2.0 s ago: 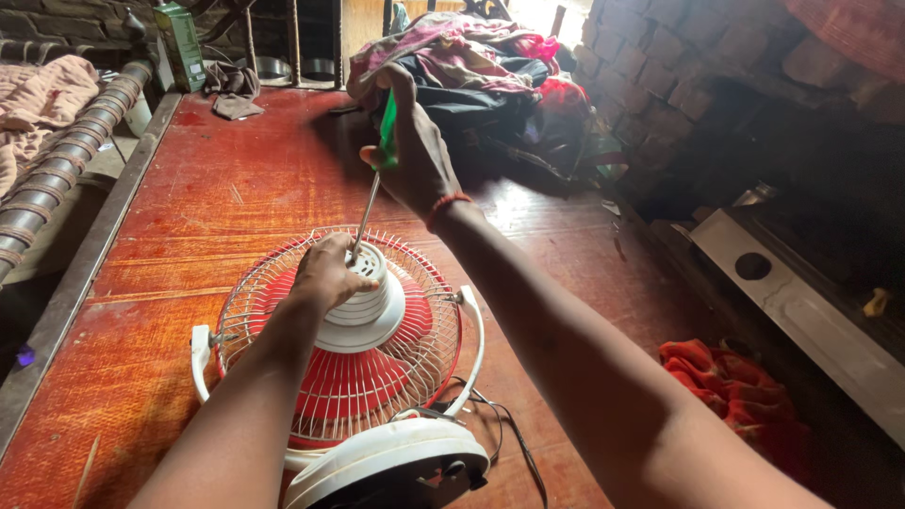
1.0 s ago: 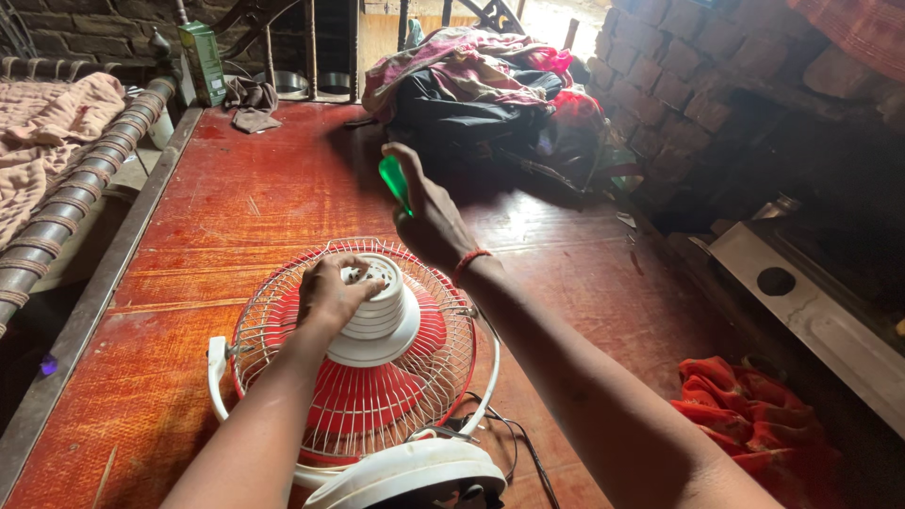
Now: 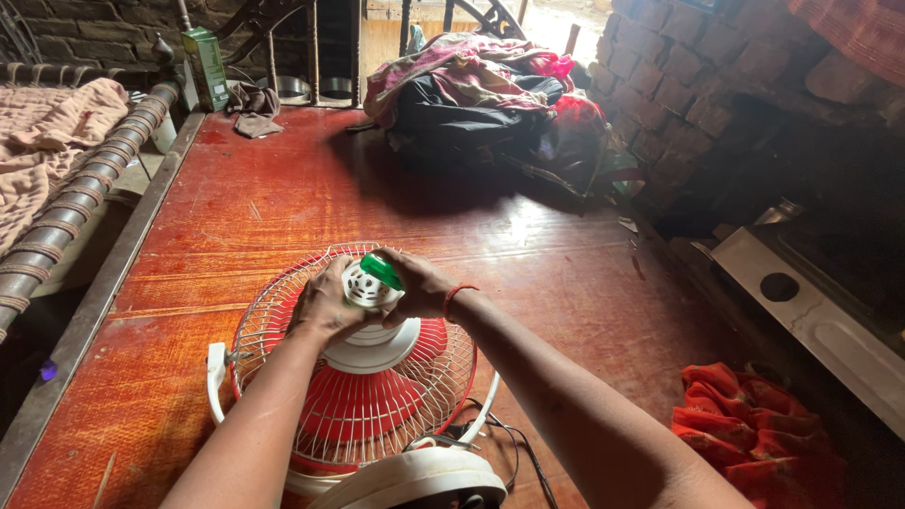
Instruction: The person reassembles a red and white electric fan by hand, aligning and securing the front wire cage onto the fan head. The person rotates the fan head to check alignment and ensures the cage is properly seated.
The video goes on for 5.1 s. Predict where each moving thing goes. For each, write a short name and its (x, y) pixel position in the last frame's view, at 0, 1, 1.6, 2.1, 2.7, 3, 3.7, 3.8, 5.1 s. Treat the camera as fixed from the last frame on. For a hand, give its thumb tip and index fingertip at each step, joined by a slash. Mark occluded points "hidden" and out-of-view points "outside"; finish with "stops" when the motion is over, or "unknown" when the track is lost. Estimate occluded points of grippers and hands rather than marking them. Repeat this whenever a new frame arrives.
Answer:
red and white electric fan: (361, 363) (358, 365) (358, 363) (356, 364) (359, 364) (360, 363) (364, 366) (364, 365) (334, 276)
green-handled screwdriver: (383, 271) (427, 275) (426, 289) (425, 299) (439, 304) (448, 301) (455, 297) (455, 297) (495, 240)
left hand: (379, 316)/(358, 263) (275, 326)/(201, 350) (284, 338)/(194, 375) (282, 343)/(204, 375) (282, 343)/(207, 383) (276, 340)/(202, 386) (252, 332)/(196, 396) (250, 332)/(196, 396) (76, 300)/(143, 314)
right hand: (384, 327)/(371, 253) (401, 275)/(414, 299) (412, 308)/(424, 304) (413, 318)/(435, 314) (427, 318)/(439, 297) (432, 317)/(436, 311) (439, 307)/(448, 306) (440, 307)/(449, 305) (476, 224)/(477, 222)

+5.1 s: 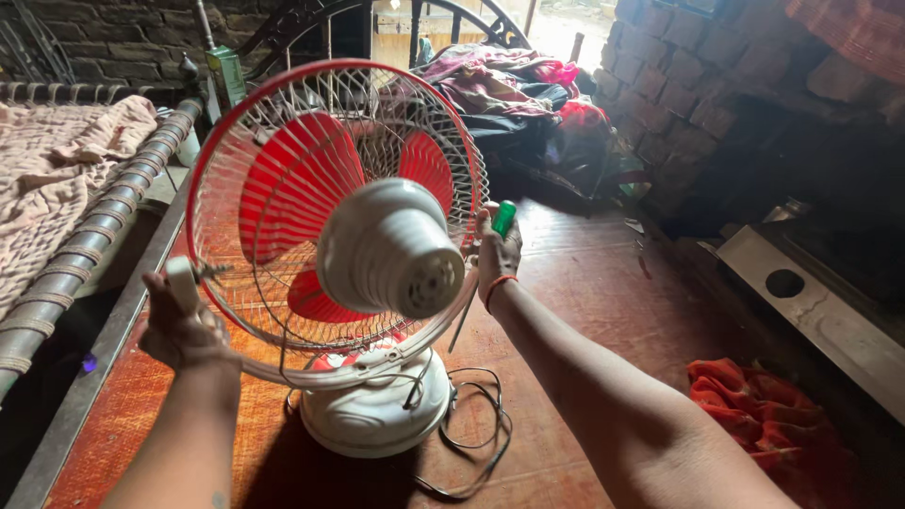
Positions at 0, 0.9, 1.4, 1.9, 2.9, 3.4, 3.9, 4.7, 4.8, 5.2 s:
red and white electric fan: (353, 254) (360, 273) (351, 278) (356, 281) (353, 283) (358, 285) (350, 292) (362, 281) (366, 276) (352, 280)
green-handled screwdriver: (501, 223) (498, 251) (498, 256) (505, 251) (518, 261) (518, 231) (445, 203) (407, 200) (423, 193) (412, 203)
left hand: (134, 269)/(187, 286) (153, 312)/(189, 314) (136, 337)/(178, 334) (132, 289)/(166, 316) (124, 292)/(167, 315) (124, 291)/(166, 316) (121, 292)/(165, 314) (203, 297)/(192, 335) (222, 293)/(211, 334) (178, 218)/(221, 258)
right hand: (483, 208)/(484, 208) (481, 232)/(487, 228) (481, 243)/(484, 241) (482, 243)/(489, 238) (497, 253)/(500, 243) (506, 225)/(505, 234) (447, 178)/(462, 160) (378, 193)/(407, 131) (392, 192)/(415, 131) (394, 197)/(406, 143)

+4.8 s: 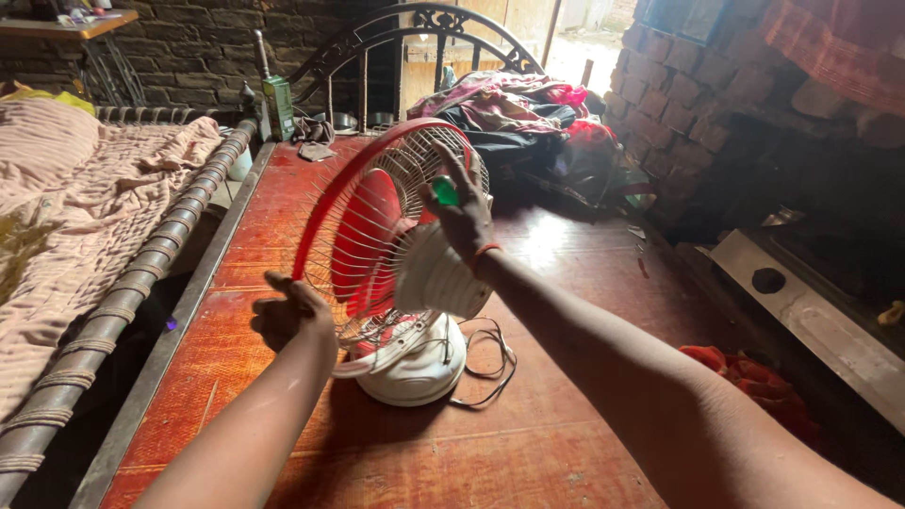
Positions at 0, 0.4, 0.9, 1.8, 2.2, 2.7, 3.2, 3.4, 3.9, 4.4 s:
red and white electric fan: (396, 262) (385, 262) (389, 268) (396, 264) (405, 259) (403, 260) (408, 260) (414, 259) (426, 252) (423, 252)
green-handled screwdriver: (444, 191) (435, 199) (374, 215) (426, 211) (438, 185) (378, 187) (389, 191) (407, 190) (467, 187) (442, 161)
left hand: (279, 275)/(267, 311) (254, 210)/(279, 246) (277, 200)/(317, 222) (309, 228)/(339, 246) (335, 230)/(353, 256) (362, 217)/(379, 234) (374, 222)/(390, 238) (372, 224)/(385, 240) (402, 244)/(405, 260) (395, 233)/(397, 248)
right hand: (419, 190)/(438, 142) (421, 194)/(430, 151) (355, 220)/(367, 158) (399, 224)/(388, 169) (409, 195)/(406, 152) (367, 200)/(363, 153) (382, 201)/(371, 173) (399, 212)/(387, 173) (458, 217)/(429, 188) (452, 175)/(432, 152)

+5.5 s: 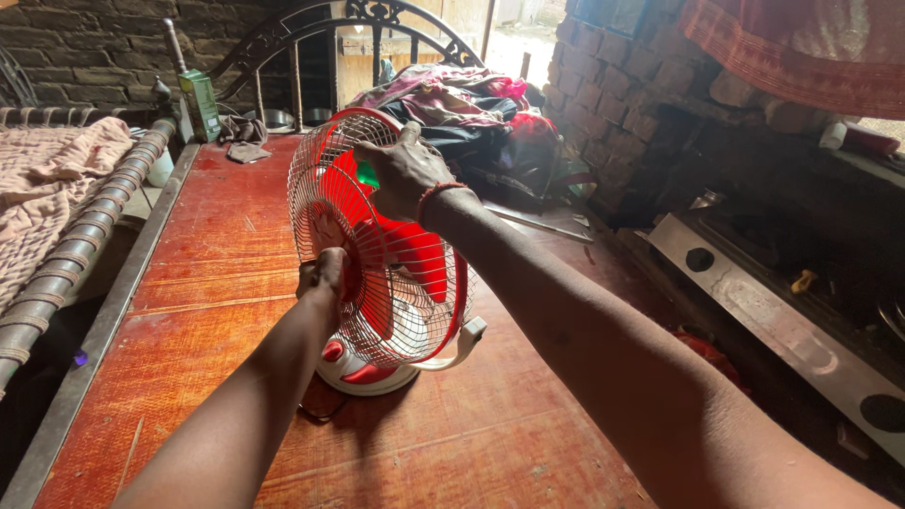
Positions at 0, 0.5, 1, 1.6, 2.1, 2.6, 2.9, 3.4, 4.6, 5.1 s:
green-handled screwdriver: (369, 175) (379, 170) (399, 173) (424, 174) (406, 176) (391, 185) (392, 186) (404, 185) stops
left hand: (344, 239)/(344, 250) (351, 246)/(347, 256) (366, 250)/(354, 260) (387, 240)/(359, 252) (358, 226)/(318, 242) (355, 227)/(314, 243) (355, 226)/(314, 243) (347, 222)/(308, 239) (331, 229)/(314, 184) (317, 225)/(309, 195)
right hand: (381, 197)/(353, 153) (384, 200)/(360, 156) (402, 205)/(374, 165) (427, 205)/(392, 161) (412, 196)/(384, 153) (417, 204)/(380, 166) (409, 205)/(377, 165) (411, 207)/(384, 164) (409, 211)/(377, 158) (410, 212)/(382, 165)

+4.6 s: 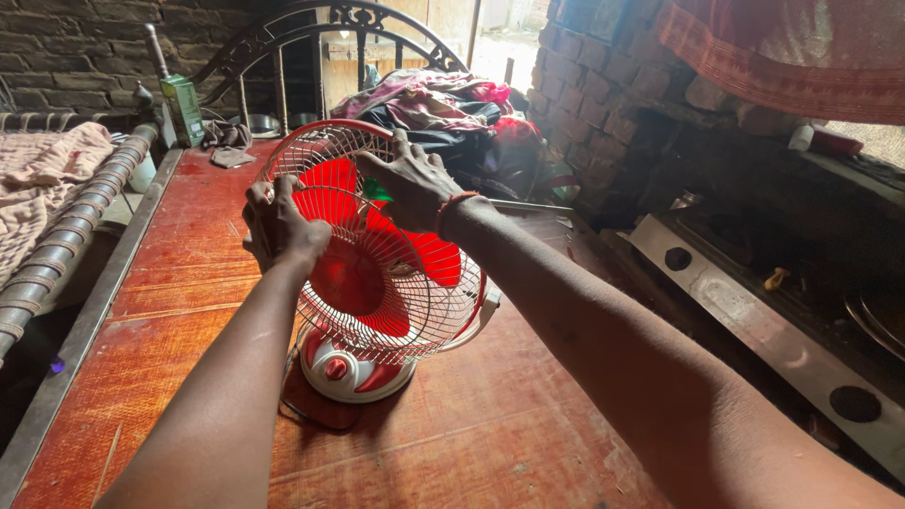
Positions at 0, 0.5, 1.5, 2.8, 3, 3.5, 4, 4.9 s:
red and white electric fan: (368, 257) (362, 258) (348, 257) stops
left hand: (311, 232)/(294, 188) (296, 228)/(288, 198) (300, 220)/(288, 200) (334, 227)/(301, 149) (332, 230)/(299, 147) (333, 231)/(296, 149) (328, 229)/(299, 165) (329, 231)/(302, 171)
right hand: (387, 213)/(354, 161) (389, 215)/(360, 168) (391, 199)/(369, 171) (389, 210)/(370, 150) (389, 213)/(372, 159) (388, 206)/(365, 177) stops

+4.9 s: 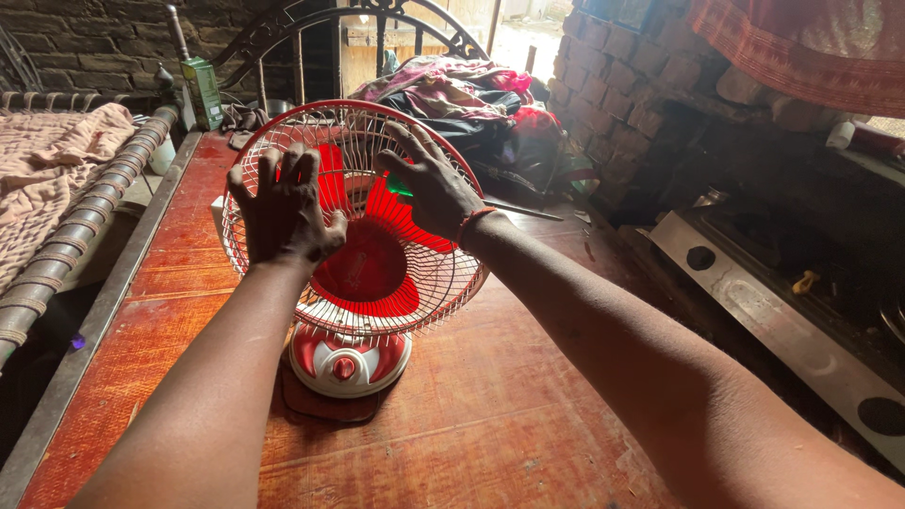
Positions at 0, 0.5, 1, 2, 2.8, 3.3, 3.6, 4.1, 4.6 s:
green-handled screwdriver: (400, 187) (411, 182) (431, 177) (433, 168) (427, 180) stops
left hand: (336, 218)/(309, 154) (346, 219)/(316, 154) (370, 221)/(340, 160) (389, 227)/(364, 172) (414, 212)/(371, 124) (413, 215)/(373, 130) (413, 213)/(370, 131) (411, 214)/(368, 130) (403, 233)/(365, 126)
right hand: (400, 195)/(378, 165) (410, 196)/(388, 164) (435, 192)/(411, 171) (442, 182)/(428, 166) (430, 181)/(424, 169) (427, 177)/(419, 160) (425, 178)/(418, 160) (424, 178)/(419, 167) (428, 187)/(414, 159)

